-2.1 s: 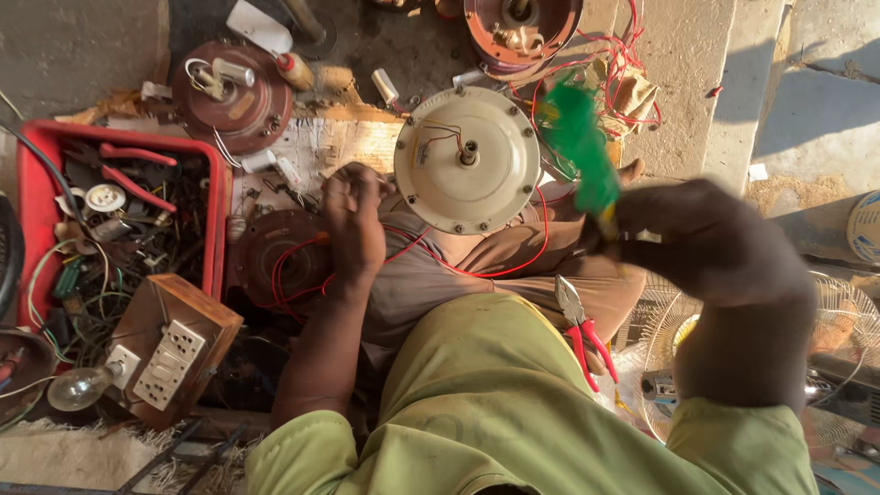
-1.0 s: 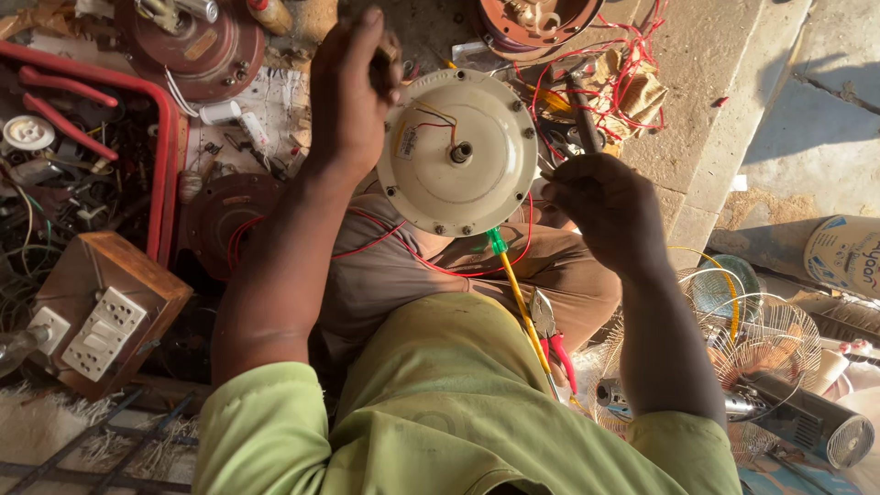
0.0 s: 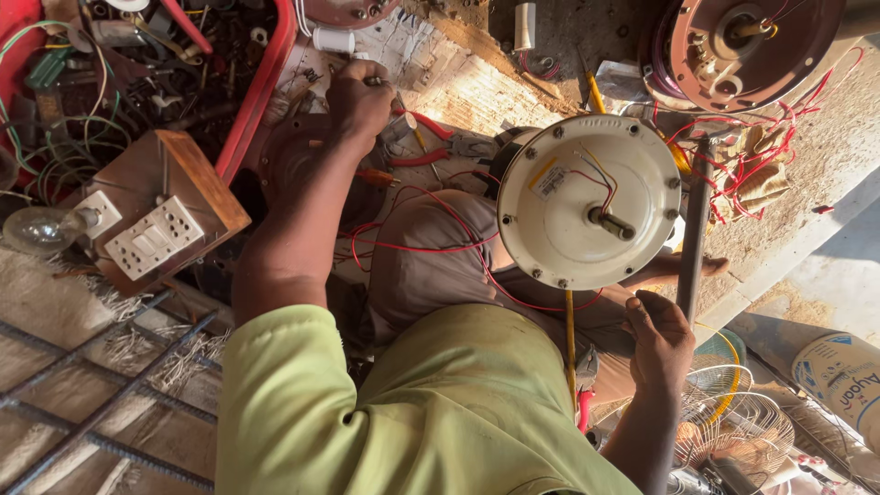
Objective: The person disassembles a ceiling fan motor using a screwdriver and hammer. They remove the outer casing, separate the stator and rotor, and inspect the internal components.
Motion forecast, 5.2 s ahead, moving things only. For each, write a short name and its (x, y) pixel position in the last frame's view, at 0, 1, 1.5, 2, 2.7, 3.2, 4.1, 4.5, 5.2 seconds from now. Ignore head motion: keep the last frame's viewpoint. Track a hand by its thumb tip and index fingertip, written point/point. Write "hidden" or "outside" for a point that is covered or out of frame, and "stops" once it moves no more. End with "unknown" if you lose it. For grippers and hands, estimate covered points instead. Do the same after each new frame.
cream fan motor with shaft and copper stator: (588, 202) (588, 202) (588, 202) (588, 202) (590, 193) (588, 187) (552, 208) (490, 198) (367, 207)
cream round motor cover: hidden hidden hidden hidden hidden hidden (605, 267) (545, 235) (424, 229)
hammer with dark metal handle: (694, 227) (694, 227) (694, 227) (694, 227) (723, 243) (719, 391) (710, 400) outside outside
black plastic spool stand: (506, 154) (506, 154) (506, 154) (506, 154) (506, 154) (506, 154) (506, 154) (506, 154) (613, 122)
small silver cylinder: hidden hidden (392, 109) (390, 67) (412, 78) stops
left hand: (387, 91)/(384, 79) (378, 97)/(378, 87) (399, 120)/(388, 106) (392, 84)/(378, 68) (618, 239)/(622, 204) (635, 227)/(607, 127) (593, 173)/(582, 168) (509, 175)/(531, 166) (391, 189)/(419, 180)
right hand: (634, 304)/(639, 297) (742, 356)/(734, 362) (793, 452)/(787, 427) (825, 412)/(821, 368) (702, 235)/(700, 232) (691, 354)/(661, 335) (641, 297)/(655, 272) (636, 241)/(657, 194) (691, 149)/(669, 145)

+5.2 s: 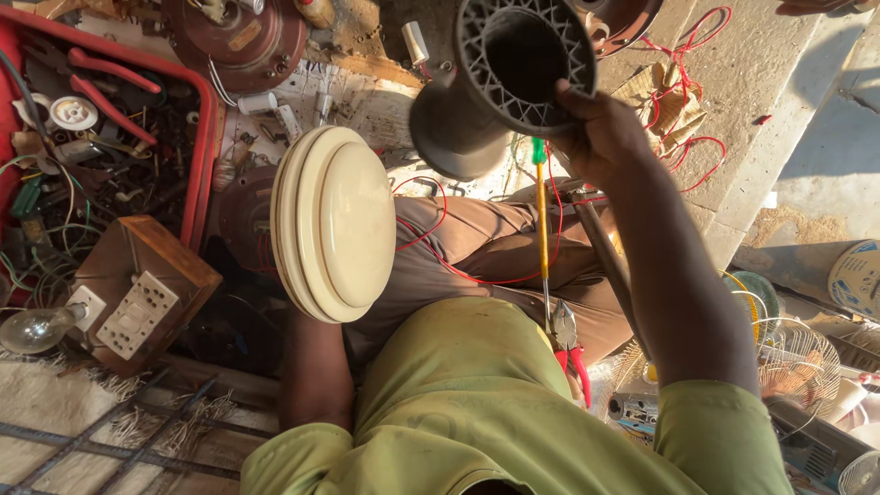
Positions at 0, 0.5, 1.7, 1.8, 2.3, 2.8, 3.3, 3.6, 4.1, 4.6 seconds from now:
cream fan motor with shaft and copper stator: (309, 224) (327, 225) (331, 231) (332, 229) (350, 237) (475, 184) (476, 149) (485, 147) (475, 154) (454, 134)
cream round motor cover: (351, 224) (365, 230) (370, 238) (370, 236) (384, 238) (488, 199) (476, 163) (485, 160) (476, 167) (459, 149)
screwdriver with green handle and yellow shaft: (542, 227) (542, 227) (513, 205) (547, 201) (643, 77) (630, 57) stops
black plastic spool stand: (498, 85) (795, 151) (733, 208) stops
left hand: (307, 196)/(333, 183) (328, 186)/(355, 175) (328, 196)/(358, 183) (326, 194)/(356, 181) (332, 192)/(362, 179) (481, 128)/(482, 144) (430, 115)/(423, 128) (433, 122)/(441, 125) (441, 135)/(425, 122) (415, 115)/(410, 116)
right hand: (562, 84)/(549, 88) (852, 217)/(840, 201) (501, 200)/(505, 205) (538, 185)/(536, 193) (612, 115)/(629, 99) (516, 161)/(533, 115) (557, 136)/(541, 137) (563, 134)/(535, 134) (549, 137)/(508, 134) (504, 131)/(523, 130)

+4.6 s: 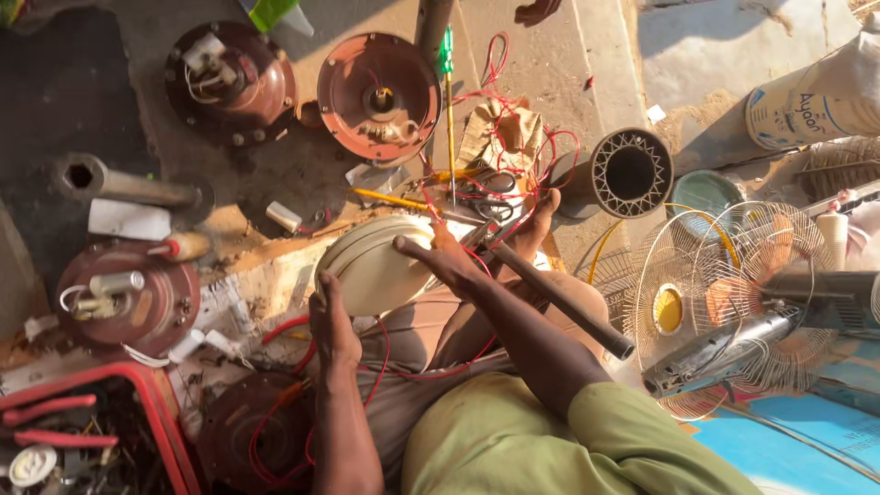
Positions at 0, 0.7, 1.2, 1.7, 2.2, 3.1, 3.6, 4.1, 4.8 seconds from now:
cream fan motor with shaft and copper stator: (374, 257) (368, 249) (376, 256) (379, 258) (378, 252) (385, 245) (386, 240) (386, 242) (388, 249)
cream round motor cover: (382, 272) (371, 259) (379, 264) (382, 265) (381, 257) (389, 251) (390, 244) (391, 246) (394, 253)
left hand: (328, 274)/(329, 270) (331, 272)/(318, 255) (340, 273)/(328, 254) (338, 274)/(330, 257) (335, 273)/(325, 255) (344, 267)/(330, 249) (347, 263)/(332, 242) (346, 265)/(333, 244) (353, 268)/(338, 246)
right hand: (405, 241)/(425, 220) (392, 245)/(408, 208) (401, 246)/(416, 207) (398, 247)/(414, 210) (402, 244)/(421, 206) (413, 237)/(431, 201) (414, 232)/(428, 195) (413, 233)/(428, 196) (415, 234)/(428, 202)

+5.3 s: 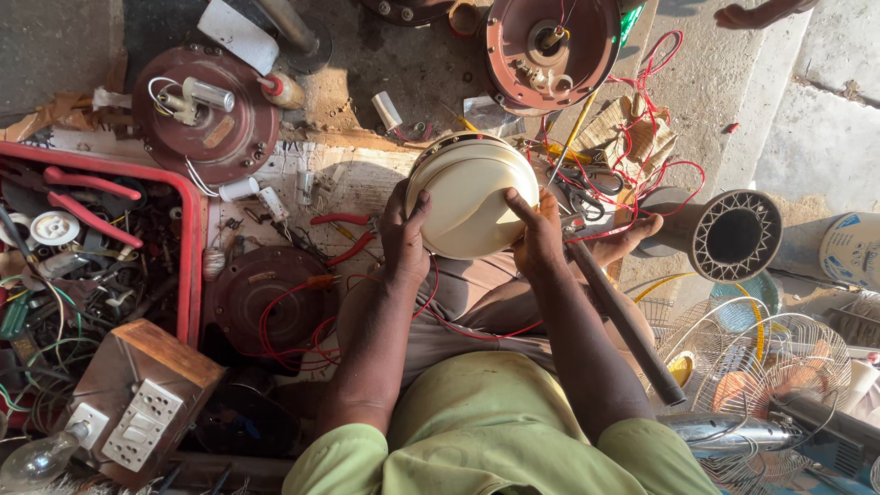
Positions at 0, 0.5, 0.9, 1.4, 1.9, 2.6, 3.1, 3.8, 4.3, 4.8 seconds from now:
cream fan motor with shaft and copper stator: (469, 179) (467, 244) (467, 244) (467, 244) (467, 244) (467, 244) (467, 244) (467, 244) (467, 244) (476, 203)
cream round motor cover: (472, 202) (513, 226) (514, 251) (604, 167) (544, 208) (463, 240) (478, 280) (383, 286) (446, 236) (636, 84)
left hand: (425, 192)/(421, 175) (424, 221)/(410, 189) (429, 201)/(415, 159) (396, 195)/(389, 158) (447, 254)/(433, 200) (419, 276)/(418, 238) (410, 294)/(413, 240) (342, 324)/(336, 295) (371, 319)/(365, 257) (445, 198)/(434, 178)
right hand: (513, 192)/(526, 184) (692, 167)/(593, 164) (559, 212)/(542, 185) (648, 179)/(611, 159) (553, 214)/(544, 193) (505, 250)/(503, 218) (467, 307)/(447, 228) (466, 306)/(471, 278) (499, 270)/(489, 253) (632, 135)/(620, 134)

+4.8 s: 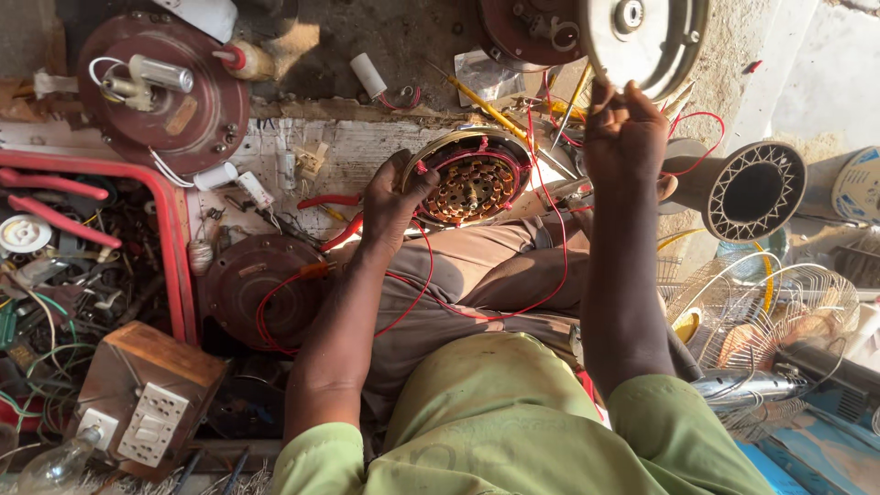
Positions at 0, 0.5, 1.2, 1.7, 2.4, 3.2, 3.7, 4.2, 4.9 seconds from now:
cream fan motor with shaft and copper stator: (467, 180) (469, 156) (390, 143) (392, 117) (390, 120) (385, 120) (393, 119) (389, 124) (406, 128)
cream round motor cover: (641, 25) (639, 69) (628, 85) (617, 98) (610, 109) stops
left hand: (432, 176)/(419, 153) (456, 182)/(449, 142) (392, 151)/(359, 159) (434, 131)/(380, 114) (417, 114)/(372, 115) (414, 110)/(386, 122) (416, 111)/(377, 111) (408, 112)/(384, 124) (411, 105)/(384, 120)
right hand: (636, 83)/(621, 83) (632, 113)/(624, 117) (596, 114)/(596, 118) (594, 118)/(593, 120) (415, 139)/(408, 155) (415, 150)/(407, 147) (414, 153)/(424, 163) (412, 206)/(408, 175) (410, 165)/(412, 154)

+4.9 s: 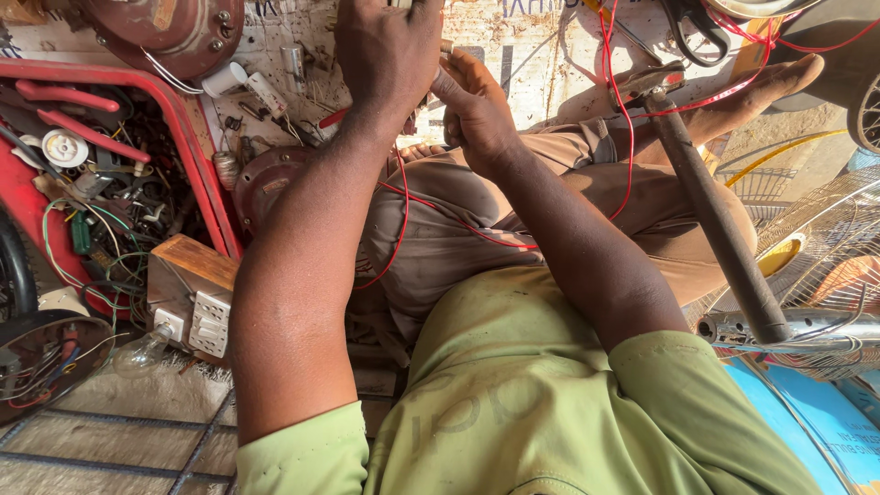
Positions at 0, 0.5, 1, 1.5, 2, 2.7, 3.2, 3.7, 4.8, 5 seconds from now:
cream fan motor with shaft and copper stator: (410, 34) (419, 42) (422, 51) (419, 47) (415, 38) (420, 42) (424, 49) (421, 52) (410, 46) (407, 44)
left hand: outside/(403, 4) outside/(391, 10) outside/(405, 10) outside/(413, 17) outside outside/(419, 15) (435, 2)/(411, 14) (431, 5)/(418, 20) (424, 4)/(409, 18) outside/(399, 35)
right hand: (435, 73)/(446, 51) (418, 92)/(447, 29) (428, 104)/(455, 14) (445, 61)/(439, 44) (437, 32)/(441, 68) (462, 75)/(466, 63) (449, 66)/(449, 37) (447, 65)/(447, 44) (469, 68)/(482, 53) (527, 64)/(531, 39)

